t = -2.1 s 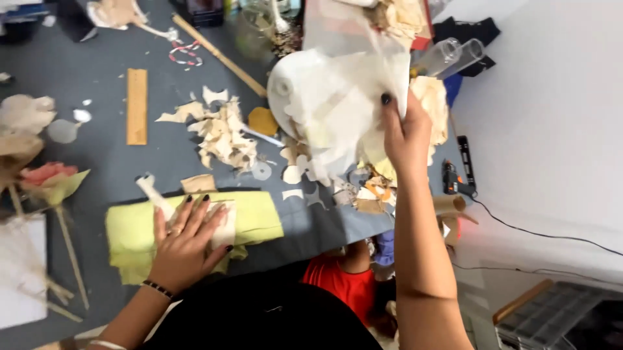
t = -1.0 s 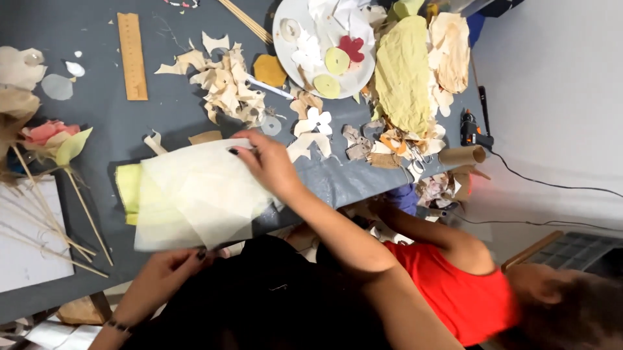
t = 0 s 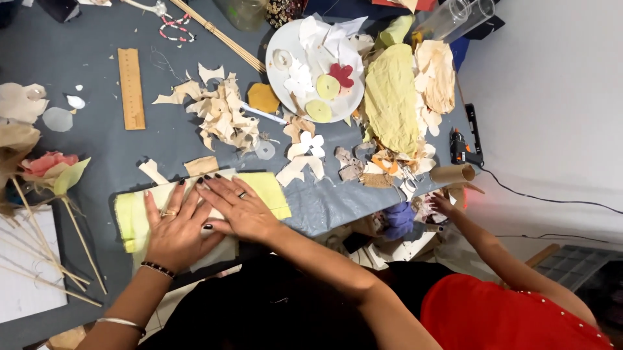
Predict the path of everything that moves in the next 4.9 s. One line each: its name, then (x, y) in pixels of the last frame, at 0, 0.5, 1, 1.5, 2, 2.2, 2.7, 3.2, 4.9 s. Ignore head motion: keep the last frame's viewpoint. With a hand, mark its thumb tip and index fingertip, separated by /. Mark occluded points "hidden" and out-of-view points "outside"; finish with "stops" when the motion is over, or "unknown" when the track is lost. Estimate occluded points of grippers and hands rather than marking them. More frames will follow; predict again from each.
translucent white sheet: (190, 222) (205, 211) stops
white glue bottle with red cap: hidden hidden outside outside outside outside outside outside (477, 108)
left hand: (224, 230)/(212, 198) (215, 241)/(194, 191) (217, 240)/(192, 191) (212, 234)/(189, 190) (198, 208)/(187, 184) (194, 206)/(188, 183) (202, 230)/(177, 190) (193, 234)/(170, 194) unknown
right hand: (206, 225)/(199, 192) (227, 224)/(229, 180) (252, 203)/(246, 185) outside outside outside (25, 9)/outside outside (476, 99)/(512, 99)

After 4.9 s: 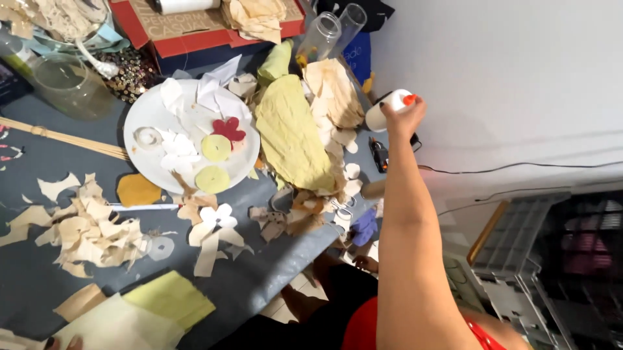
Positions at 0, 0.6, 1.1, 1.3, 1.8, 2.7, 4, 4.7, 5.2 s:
white flower cutout: (216, 219) (216, 219) (216, 219) (216, 219) (214, 221) (230, 234) (130, 286) hidden hidden
light green round cutout: (212, 179) (212, 179) (212, 179) (212, 179) (212, 179) (212, 179) (167, 271) (174, 261) (188, 271)
right hand: (384, 103)/(418, 95) (380, 112)/(409, 100) outside/(109, 346) outside (220, 233)/(211, 225) (231, 225)/(224, 220) (174, 186)/(170, 173) (168, 256)/(160, 252) (217, 153)/(222, 133)

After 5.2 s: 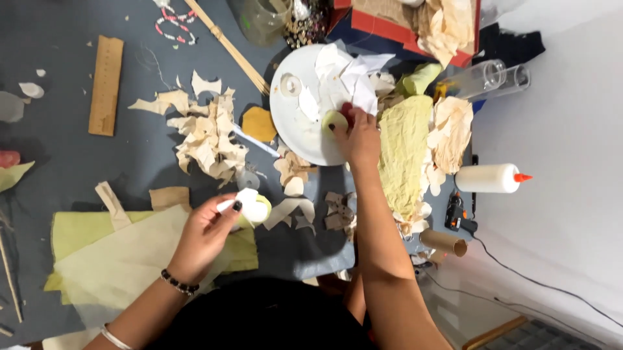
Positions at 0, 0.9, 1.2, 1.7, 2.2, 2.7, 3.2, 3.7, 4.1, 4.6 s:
light green round cutout: (334, 122) (251, 207) (252, 206) (249, 192) (247, 205) (250, 208) (246, 197) (252, 213) (251, 208) (255, 214)
white petal cutout: (309, 103) (309, 103) (309, 103) (309, 103) (309, 103) (309, 103) (309, 103) (311, 102) (319, 120) (245, 201)
left hand: (237, 206)/(243, 198) (240, 204)/(242, 194) (240, 204)/(242, 192) (241, 194)/(242, 182) (231, 196)/(239, 198) (240, 204)/(241, 195) (234, 190)/(240, 185) (239, 210)/(242, 199) (240, 204)/(240, 194) (248, 203)/(248, 193)
right hand: (336, 128)/(351, 115) (313, 134)/(325, 127) (307, 142)/(318, 134) (269, 206)/(263, 183) (244, 213)/(246, 189) (268, 150)/(282, 120) (259, 206)/(260, 176) (303, 112)/(315, 96) (321, 124)/(324, 119) (264, 213)/(256, 196)

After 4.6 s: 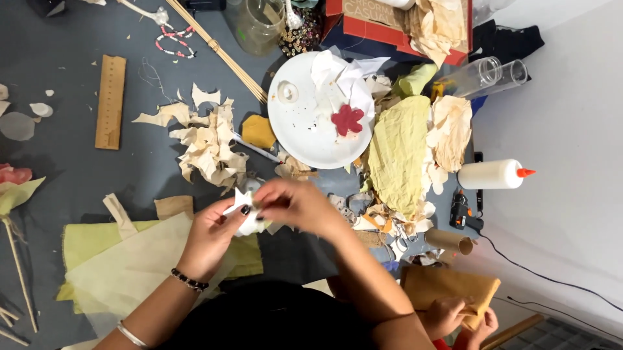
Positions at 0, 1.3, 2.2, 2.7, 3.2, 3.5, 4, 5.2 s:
light green round cutout: (255, 220) (256, 205) (257, 205) (252, 196) hidden hidden hidden hidden
red flower cutout: (347, 120) (347, 120) (335, 118) (283, 176) (251, 207) (256, 206) (276, 204) (278, 208)
crumpled white paper scrap: (358, 82) (358, 82) (358, 82) (358, 82) (358, 82) (358, 82) (358, 82) (443, 139)
left hand: (248, 208)/(248, 199) (250, 203)/(252, 191) (247, 206)/(243, 193) (223, 193)/(235, 191) (246, 205)/(247, 199) (246, 205)/(245, 197) (265, 207)/(265, 201) (257, 212)/(260, 200)
right hand: (262, 217)/(254, 201) (270, 187)/(267, 181) (339, 130)/(352, 120) (293, 192)/(290, 188) (321, 182)/(326, 157) (333, 169)/(329, 161) (280, 200)/(275, 185) (468, 148)/(467, 129)

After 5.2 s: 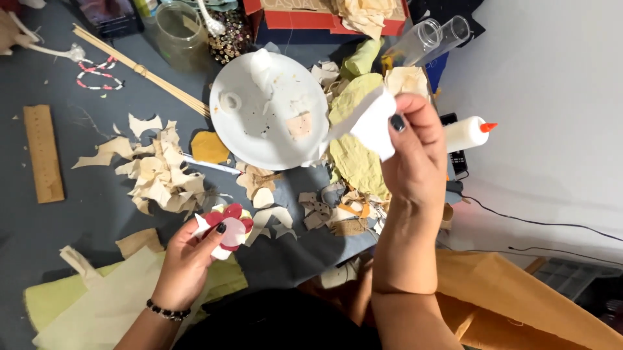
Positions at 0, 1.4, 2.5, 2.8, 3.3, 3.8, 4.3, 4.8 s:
red flower cutout: (228, 227) (143, 306) outside outside (169, 311) (149, 342) (147, 328) (172, 346)
crumpled white paper scrap: (368, 122) outside stops
translucent disc with hole: hidden (219, 205) (219, 205) (218, 208) (198, 286) (171, 311) (164, 304) (190, 322)
cream round cutout: (263, 197) (263, 197) (263, 197) (263, 197) (263, 197) (265, 196) (265, 221) hidden
left hand: (220, 231)/(223, 218) (145, 299)/(151, 281) (112, 328)/(110, 315) outside/(108, 334) (169, 300)/(172, 275) (160, 322)/(162, 308) (149, 323)/(154, 288) (180, 334)/(190, 310)
right hand: (394, 125)/(389, 105) (270, 227)/(265, 205) (215, 215)/(221, 204) (219, 216)/(224, 210) (192, 311)/(190, 265) (271, 204)/(273, 189) (272, 225)/(270, 212) (197, 227)/(182, 215)

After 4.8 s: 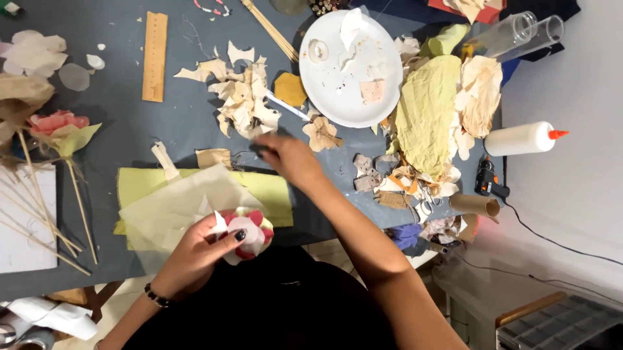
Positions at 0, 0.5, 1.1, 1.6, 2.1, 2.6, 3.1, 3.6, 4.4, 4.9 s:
red flower cutout: (245, 233) (241, 236) (213, 198) (162, 207) (166, 219) (203, 216) (234, 223) (210, 227) hidden hidden
crumpled white paper scrap: (203, 232) (203, 232) (203, 232) (203, 232) (203, 232) hidden hidden hidden hidden (191, 238)
translucent disc with hole: (244, 232) (240, 238) (212, 197) (161, 208) (165, 220) (200, 219) hidden hidden hidden hidden
cream round cutout: hidden hidden hidden hidden (241, 213) (257, 214) (231, 227) (210, 231) hidden hidden
tan flower cutout: (321, 133) (321, 133) (321, 133) (321, 133) (321, 133) (321, 133) (321, 133) (320, 137) (203, 212) (124, 269)
left hand: (241, 235)/(248, 221) (225, 234)/(232, 215) (201, 194)/(201, 179) (162, 206)/(152, 189) (163, 217)/(156, 200) (193, 217)/(191, 202) (225, 218)/(226, 205) (198, 232)/(203, 213) (203, 221)/(195, 188) (115, 273)/(116, 247)
right hand: (264, 154)/(254, 140) (265, 140)/(276, 113) (280, 187)/(284, 151) (235, 229)/(226, 210) (243, 209)/(233, 201) (259, 213)/(256, 200) (279, 189)/(277, 182) (334, 144)/(333, 141) (275, 221)/(268, 213) (217, 232)/(209, 225)

